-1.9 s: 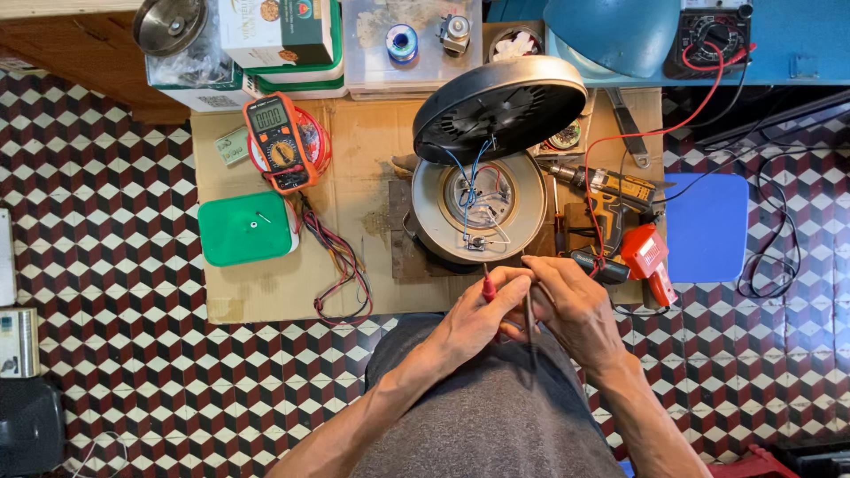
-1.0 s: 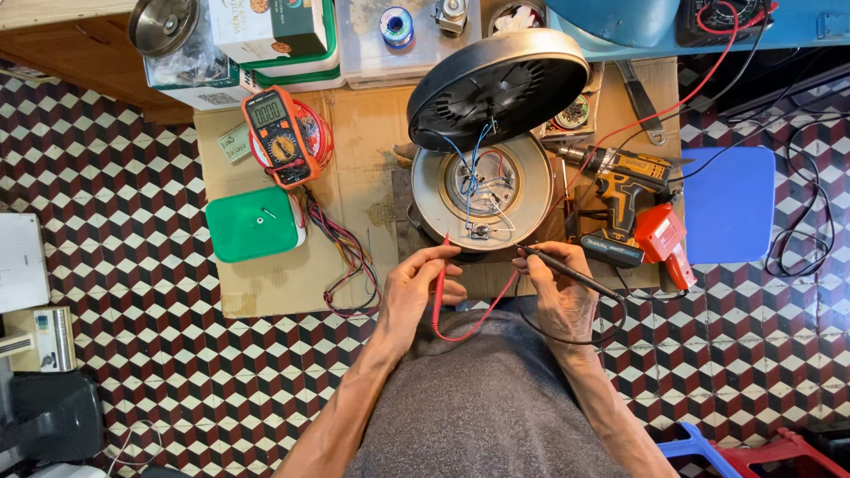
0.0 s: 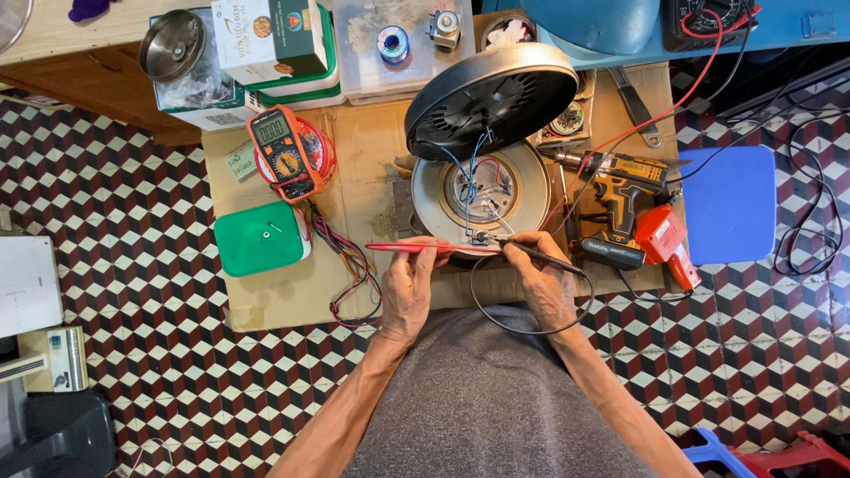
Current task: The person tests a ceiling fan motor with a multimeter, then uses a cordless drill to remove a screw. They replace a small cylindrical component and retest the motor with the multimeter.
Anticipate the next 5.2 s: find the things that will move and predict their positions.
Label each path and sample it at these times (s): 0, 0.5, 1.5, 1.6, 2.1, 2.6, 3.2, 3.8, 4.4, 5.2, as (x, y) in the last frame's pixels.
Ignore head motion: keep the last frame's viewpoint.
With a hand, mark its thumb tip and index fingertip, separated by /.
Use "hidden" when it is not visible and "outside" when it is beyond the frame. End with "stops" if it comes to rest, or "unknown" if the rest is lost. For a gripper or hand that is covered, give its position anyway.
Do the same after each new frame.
red multimeter test probe: (402, 247) (433, 249) (437, 249) (437, 249) (438, 249) (437, 249) (432, 252) (437, 243) (490, 289) (531, 226)
black multimeter test probe: (539, 255) (536, 257) (535, 255) (534, 255) (535, 254) (534, 257) (530, 260) (535, 248) (547, 259) (535, 221)
left hand: (429, 248)/(436, 243) (457, 245)/(453, 238) (462, 243)/(455, 238) (461, 244)/(454, 238) (462, 244)/(455, 239) (460, 245)/(457, 239) (456, 249)/(455, 243) (462, 238)/(455, 233) (496, 277)/(504, 258) (473, 234)/(478, 222)
right hand: (508, 248)/(512, 242) (508, 249)/(512, 239) (506, 248)/(512, 239) (506, 247)/(512, 238) (506, 244)/(510, 236) (508, 246)/(512, 240) (503, 249)/(508, 241) (506, 238)/(511, 232) (519, 248)/(499, 259) (512, 230)/(506, 226)

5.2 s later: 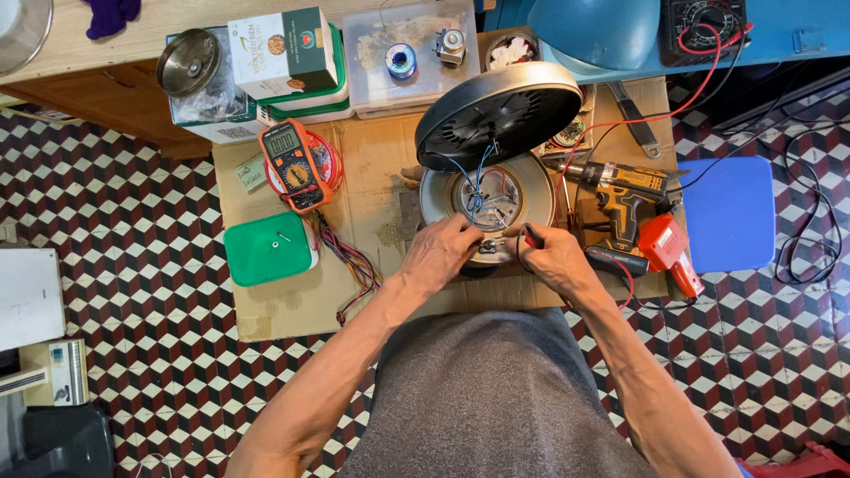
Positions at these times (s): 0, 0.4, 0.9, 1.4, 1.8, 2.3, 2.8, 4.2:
red multimeter test probe: (530, 240) (525, 248) (527, 248) (529, 248) (528, 248) (529, 245) hidden (406, 285)
black multimeter test probe: (534, 235) (532, 243) (534, 243) (537, 242) (536, 242) (538, 240) hidden (584, 159)
left hand: (474, 249)/(478, 237) (477, 249)/(473, 241) (473, 247)/(469, 239) (474, 252)/(470, 242) (473, 251)/(471, 242) (488, 230)/(483, 218) (507, 282)/(515, 253) (424, 273)/(423, 258)
right hand: (512, 244)/(506, 240) (502, 247)/(499, 245) (502, 245)/(501, 246) (502, 245)/(503, 247) (502, 247)/(502, 247) (503, 244)/(502, 244) (526, 286)/(523, 261) (560, 148)/(563, 122)

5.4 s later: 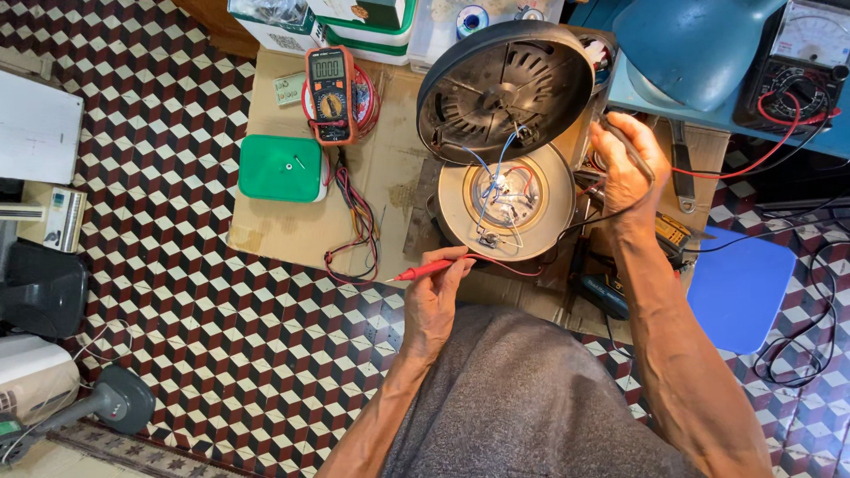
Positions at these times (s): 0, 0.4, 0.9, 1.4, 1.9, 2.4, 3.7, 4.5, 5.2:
red multimeter test probe: (428, 270) (424, 260) (427, 243) (431, 249) (452, 294) (425, 216) (432, 232) (491, 291) (440, 249)
black multimeter test probe: (630, 149) (557, 257) (553, 266) (548, 269) (550, 281) (550, 280) (546, 282) (561, 278) (548, 275)
left hand: (460, 265)/(462, 254) (457, 253)/(463, 242) (454, 250)/(457, 239) (456, 248)/(460, 239) (469, 260)/(473, 249) (461, 246)/(465, 240) (470, 286)/(460, 273) (504, 289)/(502, 265) (468, 244)/(463, 237)
right hand: (605, 133)/(610, 116) (536, 250)/(536, 240) (531, 260)/(532, 248) (525, 260)/(526, 249) (524, 268)/(521, 251) (530, 272)/(527, 255) (527, 277)/(518, 261) (534, 256)/(502, 269) (518, 266)/(518, 252)

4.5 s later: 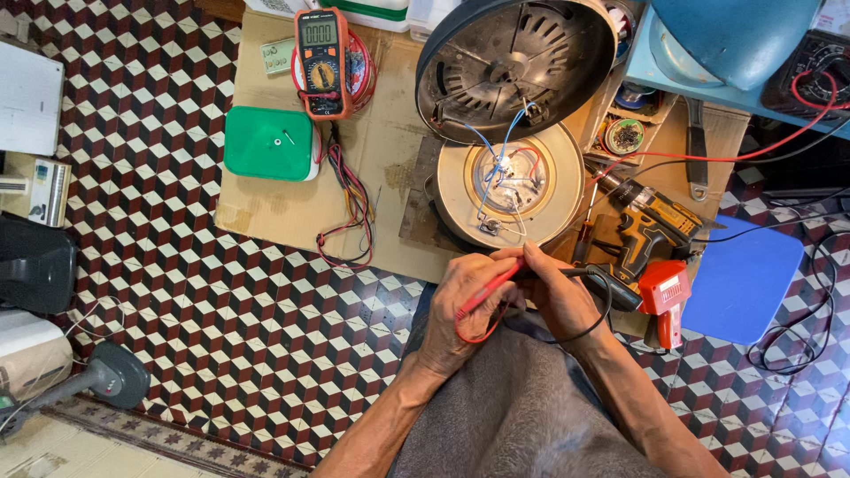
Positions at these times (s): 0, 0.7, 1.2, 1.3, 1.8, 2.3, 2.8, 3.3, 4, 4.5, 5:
red multimeter test probe: (489, 287) (437, 238) (442, 238) (442, 238) (443, 238) (443, 237) (448, 238) (447, 238) (449, 247) stops
black multimeter test probe: (564, 272) (551, 268) (547, 263) (547, 263) (546, 262) (545, 261) (543, 258) (543, 259) stops
left hand: (503, 285)/(502, 259) (466, 234)/(461, 226) (472, 234)/(467, 229) (473, 233)/(467, 228) (475, 232)/(468, 228) (475, 232)/(467, 228) (477, 233)/(470, 228) (477, 234)/(471, 228) (480, 246)/(474, 239) (479, 248)/(473, 241) (484, 254)/(482, 238)
right hand: (536, 248)/(502, 260) (519, 257)/(519, 243) (519, 254)/(521, 242) (519, 254)/(521, 242) (518, 255)/(520, 241) (518, 253)/(518, 238) (516, 250)/(517, 236) (514, 250)/(516, 235) (516, 256)/(518, 246) stops

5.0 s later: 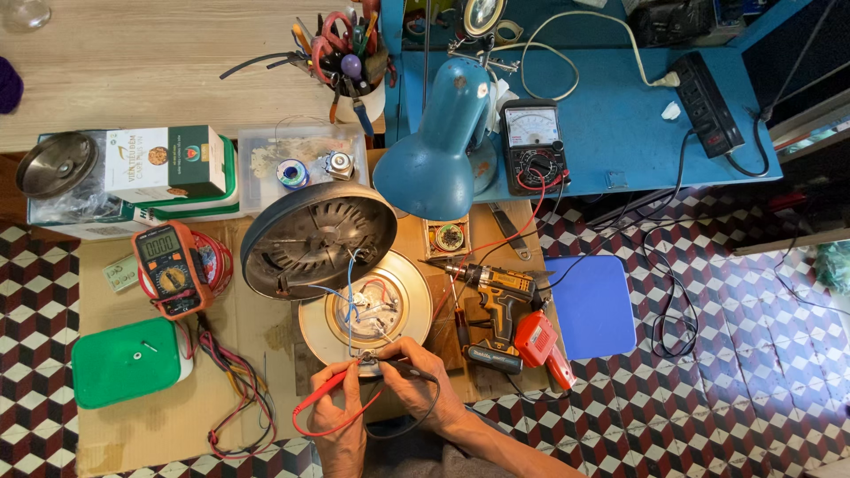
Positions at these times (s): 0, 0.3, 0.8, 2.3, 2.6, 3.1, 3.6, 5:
red multimeter test probe: (327, 386) (340, 375) (345, 373) (337, 360) (440, 339) (503, 310) (496, 232) (496, 232)
black multimeter test probe: (405, 368) (415, 354) (430, 352) (436, 346) (490, 373) (547, 336) (477, 246) (477, 246)
yellow and black cordless drill: (501, 295) (501, 295) (501, 295) (501, 295) (501, 295) (501, 295) (501, 295) (501, 276)
left hand: (358, 379)/(351, 364) (354, 365)/(348, 359) (353, 375)/(350, 354) (349, 361)/(343, 355) (414, 360)/(412, 348) (399, 338)/(397, 325) (346, 345)/(350, 348) (357, 337)/(361, 339)
right hand: (383, 367)/(385, 358) (384, 362)/(383, 350) (382, 358)/(383, 347) (395, 355)/(396, 345) (448, 354)/(436, 337) (513, 311)/(508, 306) (449, 304)/(448, 292) (491, 297)/(505, 297)

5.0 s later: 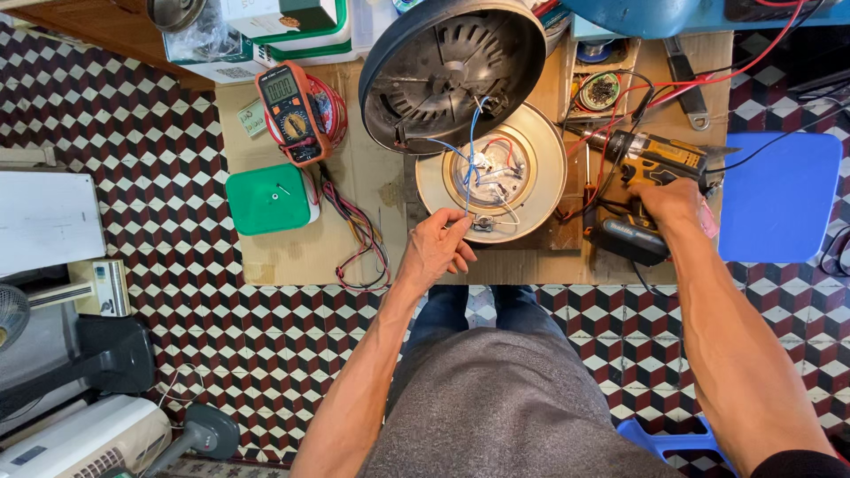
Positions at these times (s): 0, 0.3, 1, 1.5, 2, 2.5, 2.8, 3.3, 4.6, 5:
yellow and black cordless drill: (653, 166) (662, 172) (754, 300) (632, 337) (585, 304) (590, 302) (584, 292) (519, 224) (553, 243) (556, 255)
left hand: (467, 221)/(470, 223) (465, 224)/(469, 225) (460, 235)/(463, 234) (453, 230)/(465, 228) (461, 242)/(465, 232) (462, 242)/(466, 234) (459, 239)/(466, 233) (456, 234)/(464, 230) (473, 243)/(469, 235) (472, 246)/(464, 242)
right hand: (630, 191)/(649, 193) (631, 192)/(638, 190) (691, 323)/(749, 307) (586, 351)/(607, 323) (542, 334)/(572, 301) (545, 331)/(572, 309) (541, 321)/(570, 287) (487, 283)/(483, 230) (506, 292)/(528, 236) (508, 300)/(530, 260)

